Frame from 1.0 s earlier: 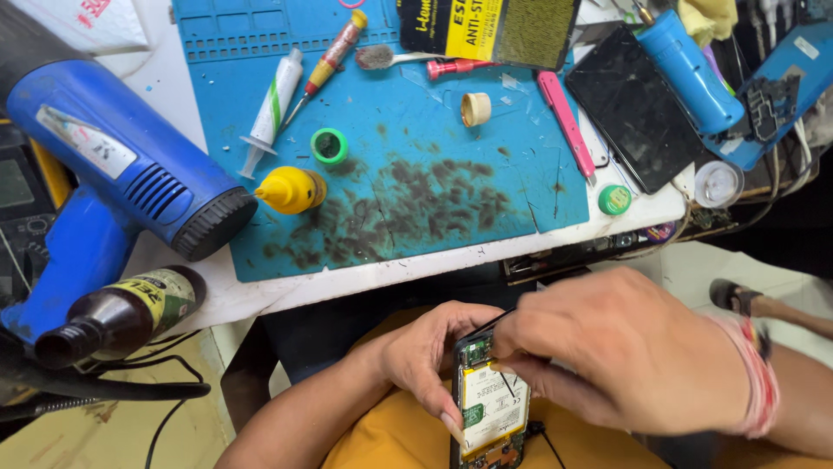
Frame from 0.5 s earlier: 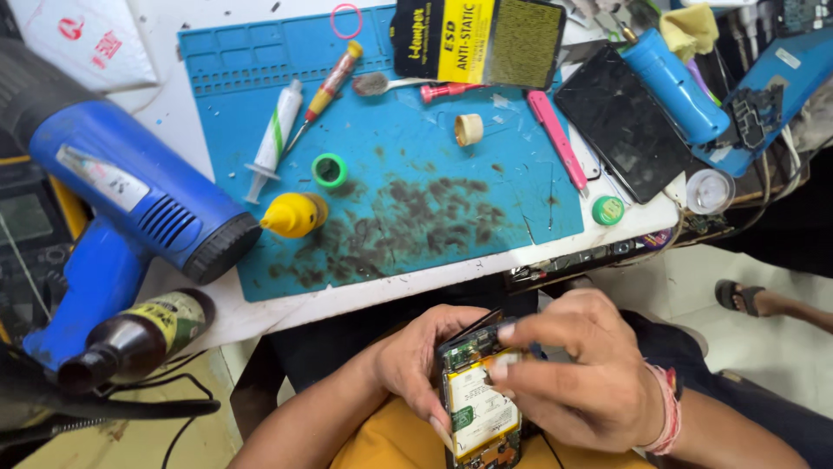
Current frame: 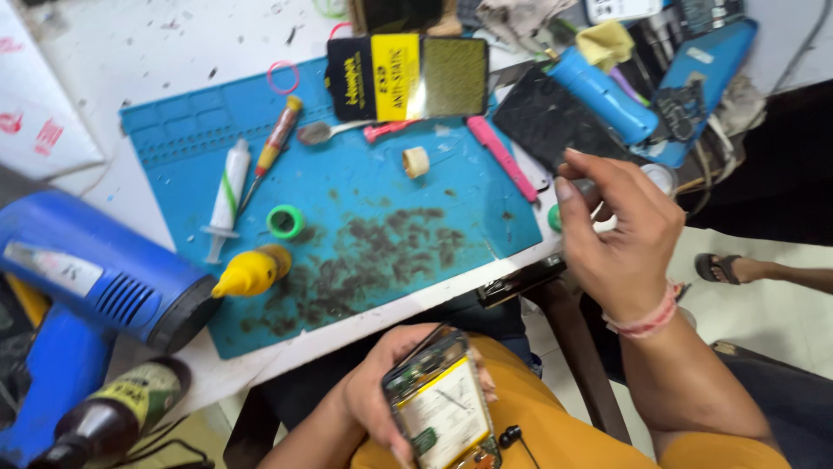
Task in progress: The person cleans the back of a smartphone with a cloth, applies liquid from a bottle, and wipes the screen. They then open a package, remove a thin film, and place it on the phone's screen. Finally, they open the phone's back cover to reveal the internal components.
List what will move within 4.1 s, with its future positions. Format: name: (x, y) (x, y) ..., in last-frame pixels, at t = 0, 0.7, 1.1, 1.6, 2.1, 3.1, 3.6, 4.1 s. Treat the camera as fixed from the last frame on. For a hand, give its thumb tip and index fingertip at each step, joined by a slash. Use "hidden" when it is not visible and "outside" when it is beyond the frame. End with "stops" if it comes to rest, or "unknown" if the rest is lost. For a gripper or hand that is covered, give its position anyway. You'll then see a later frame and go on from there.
opened smartphone with exposed battery: (441, 404) (427, 383) (432, 376) (438, 379) (443, 365) (451, 367) (457, 370) (459, 372)
pink utility knife: (502, 159) (563, 246) (554, 315) (540, 325) (535, 279) (513, 286) (514, 290) (488, 355)
left hand: (397, 457)/(472, 361) (377, 437)/(452, 331) (396, 430)/(453, 320) (402, 434)/(457, 333) (405, 413)/(468, 322) (423, 415)/(470, 321) (435, 421)/(473, 328) (428, 410)/(473, 320)
right hand: (561, 185)/(569, 154) (559, 250)/(551, 235) (539, 323)/(534, 302) (508, 323)/(489, 311) (537, 269)/(506, 264) (507, 307)/(460, 320) (509, 313)/(476, 332) (467, 363)/(465, 320)

